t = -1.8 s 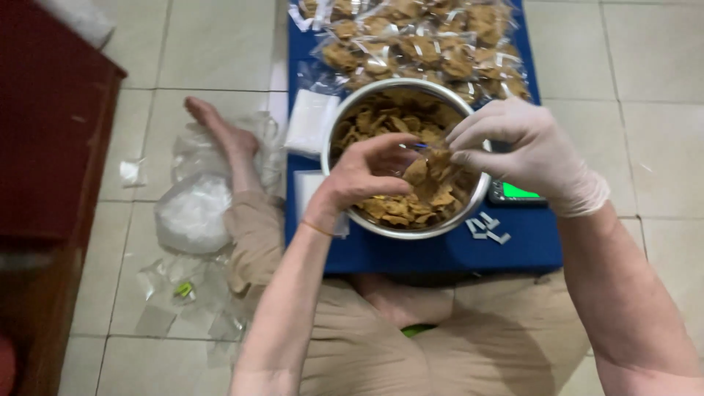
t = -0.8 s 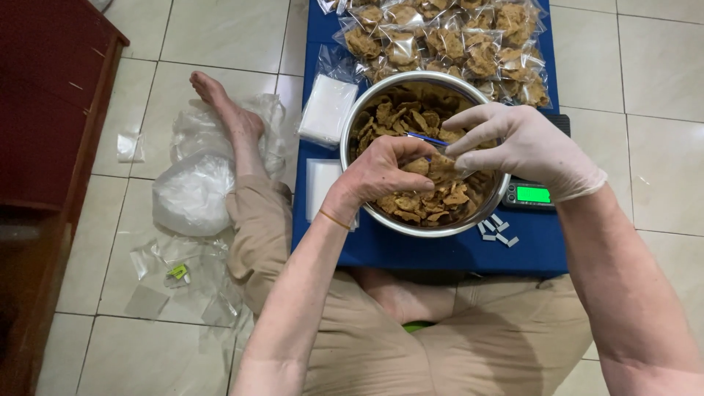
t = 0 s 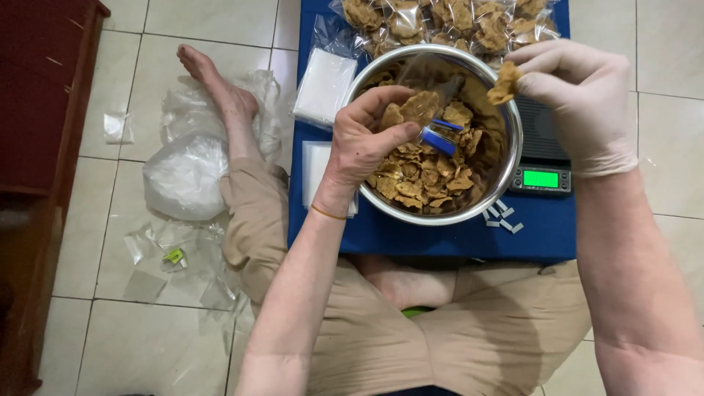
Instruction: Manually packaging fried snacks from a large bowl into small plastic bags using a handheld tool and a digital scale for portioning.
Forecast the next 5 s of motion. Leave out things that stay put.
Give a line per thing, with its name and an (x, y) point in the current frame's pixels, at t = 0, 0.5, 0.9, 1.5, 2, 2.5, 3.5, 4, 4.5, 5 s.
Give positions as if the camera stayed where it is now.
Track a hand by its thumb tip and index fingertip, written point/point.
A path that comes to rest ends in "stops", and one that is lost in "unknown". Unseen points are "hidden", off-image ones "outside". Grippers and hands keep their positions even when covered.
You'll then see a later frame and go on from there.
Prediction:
small clear bag of fried snacks: (418, 106) (404, 108) (409, 105) (432, 123) (435, 134) (519, 100) (559, 117) (572, 121) stops
left hand: (415, 132)/(412, 91) (409, 131)/(401, 89) (416, 124)/(403, 88) (425, 149)/(430, 109) (431, 161)/(440, 122) (422, 135)/(423, 86) (422, 126)/(429, 90) (422, 122)/(424, 91) (425, 122)/(425, 93) (410, 163)/(425, 143)
right hand: (524, 84)/(519, 74) (407, 164)/(405, 154) (423, 158)/(424, 149) (477, 100)/(468, 90) (493, 101)/(469, 79) (562, 96)/(565, 75) (619, 113)/(627, 102) (436, 169)/(443, 158) (429, 175)/(433, 161) (456, 171)/(461, 147)

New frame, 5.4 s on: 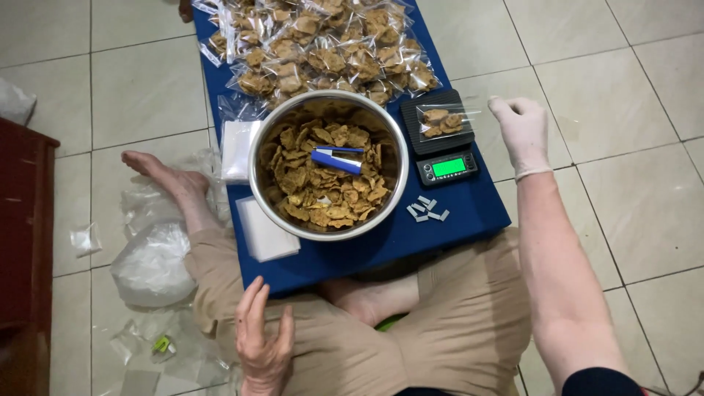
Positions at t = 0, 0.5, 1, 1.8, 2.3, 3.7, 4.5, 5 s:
small clear bag of fried snacks: (443, 121) (469, 118) (374, 289) (343, 261) (321, 256) (326, 253) (338, 265) (334, 251)
left hand: (287, 310)/(266, 288) (294, 326)/(280, 302) (385, 335)/(367, 269) (370, 283)/(349, 249) (285, 249)/(296, 243) (300, 243)/(302, 232) (306, 249)/(312, 248) (318, 246)/(309, 237)
right hand: (495, 101)/(496, 116) (487, 102)/(491, 101) (398, 293)/(392, 284) (356, 255)/(341, 228) (327, 242)/(329, 237) (342, 229)/(341, 211) (355, 248)/(345, 243) (345, 241)/(342, 234)

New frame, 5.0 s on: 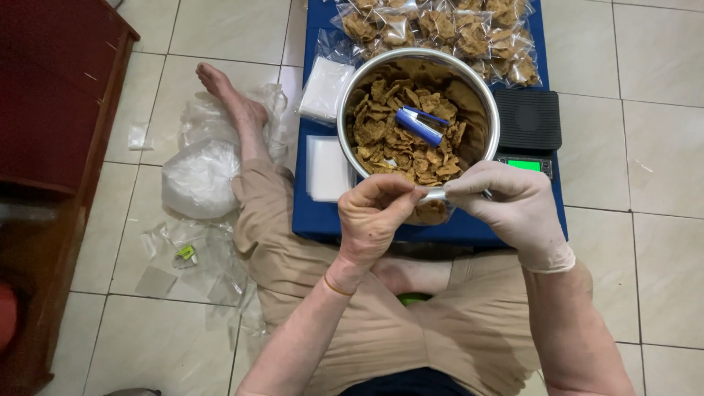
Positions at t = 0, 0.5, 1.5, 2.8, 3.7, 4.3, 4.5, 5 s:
small clear bag of fried snacks: (429, 207) (432, 207) (448, 208) (436, 191) (419, 201) (394, 141) (399, 141) (409, 140)
blue stapler: (420, 124) (420, 124) (420, 124) (420, 124) (420, 124) (409, 126) (411, 123) (433, 82)
left hand: (422, 195)/(414, 185) (427, 192)/(425, 180) (427, 189)/(435, 187) (429, 176)/(432, 166) (423, 183)/(424, 174) (391, 122)/(395, 121) (394, 125)/(398, 124) (404, 128)/(407, 127)
right hand: (449, 200)/(451, 190) (447, 186)/(446, 175) (475, 189)/(470, 186) (448, 175)/(454, 173) (438, 181)/(438, 176) (410, 146)/(421, 120) (415, 144)/(424, 122) (426, 94)/(424, 74)

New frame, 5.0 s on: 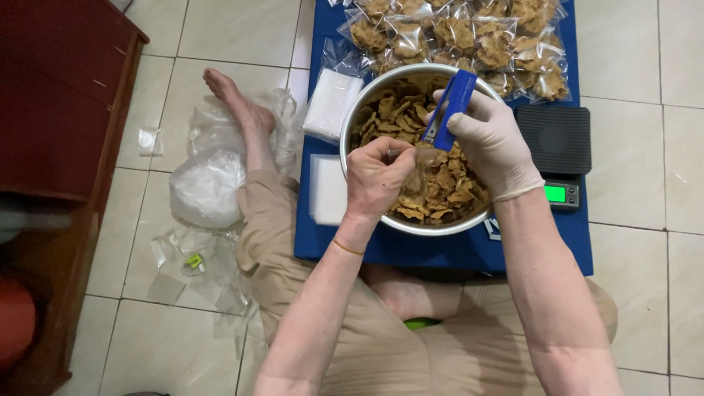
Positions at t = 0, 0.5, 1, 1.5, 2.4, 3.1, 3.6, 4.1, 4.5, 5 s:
small clear bag of fried snacks: (421, 167) (419, 170) (421, 170) (419, 164) (418, 172) (419, 171) (421, 172) (408, 156) (413, 158) (412, 165)
blue stapler: (451, 110) (446, 118) (448, 117) (456, 115) (447, 120) (445, 120) (445, 123) (443, 142) (437, 154) (437, 154)
left hand: (416, 154)/(420, 153) (411, 153)/(415, 152) (415, 151)/(418, 150) (403, 146)/(407, 145) (409, 147)/(413, 150) (413, 151)/(414, 150) (413, 153)/(416, 155) (382, 141)/(383, 135) (390, 142)/(388, 139) (404, 148)/(406, 151)
right hand: (442, 119)/(441, 91) (437, 134)/(436, 106) (434, 135)/(437, 108) (441, 126)/(447, 103) (435, 135)/(438, 106) (433, 139)/(437, 107) (433, 140)/(437, 113) (436, 165)/(455, 136) (436, 136)/(427, 117) (427, 171)/(426, 137)

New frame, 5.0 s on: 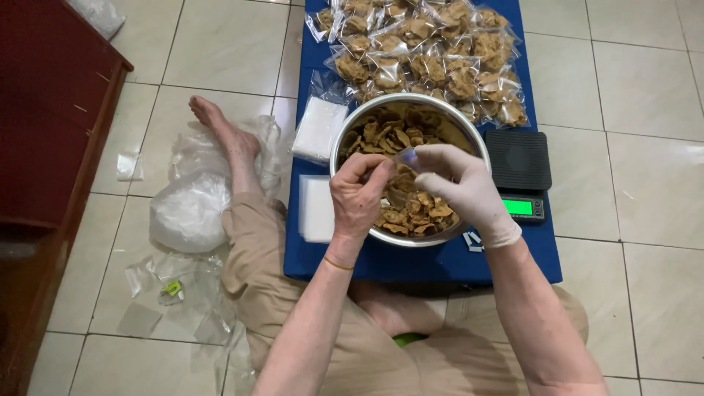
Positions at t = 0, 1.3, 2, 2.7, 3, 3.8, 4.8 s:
small empty clear plastic bag: hidden hidden hidden hidden hidden (302, 180) (416, 211)
left hand: (392, 162)/(394, 165) (386, 159)/(374, 139) (389, 167)/(384, 148) (337, 194)/(336, 184) (288, 199)/(283, 188) (303, 204)/(293, 192) (274, 68)/(241, 30)
right hand: (414, 183)/(411, 153) (425, 151)/(420, 132) (394, 244)/(398, 229) (396, 251)/(390, 237) (389, 239)/(384, 224) (381, 230)/(381, 217) (438, 220)/(429, 212)

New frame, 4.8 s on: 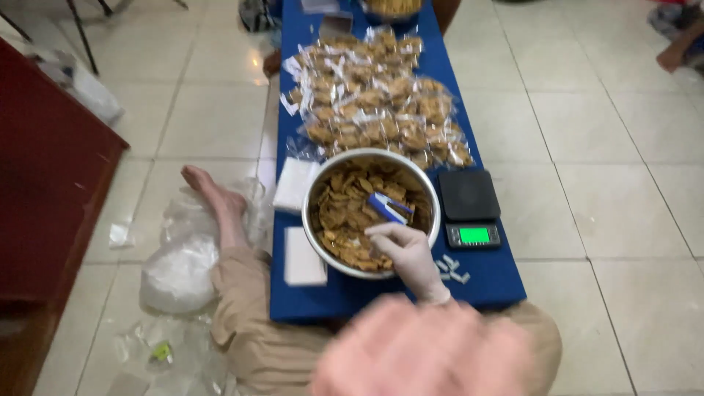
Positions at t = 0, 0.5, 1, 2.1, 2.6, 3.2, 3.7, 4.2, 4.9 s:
small empty clear plastic bag: (357, 236) (354, 222) (352, 221) (357, 243) (349, 261) (355, 254) (350, 217) (346, 234) (346, 203)
left hand: (231, 133)/(207, 110) (202, 168)/(200, 175) (190, 188)/(200, 171) (307, 297)/(291, 258) (329, 261)/(319, 263) (335, 265)/(332, 279) (338, 246)/(339, 249) (356, 239)/(356, 253) (348, 206)/(348, 217)
right hand: (376, 243)/(369, 237) (375, 234)/(367, 230) (373, 237)/(363, 230) (370, 245)/(364, 235) (364, 254)/(355, 244) (370, 240)/(373, 215) (373, 235)/(375, 224) (363, 251)/(363, 242) (377, 213)/(372, 203)

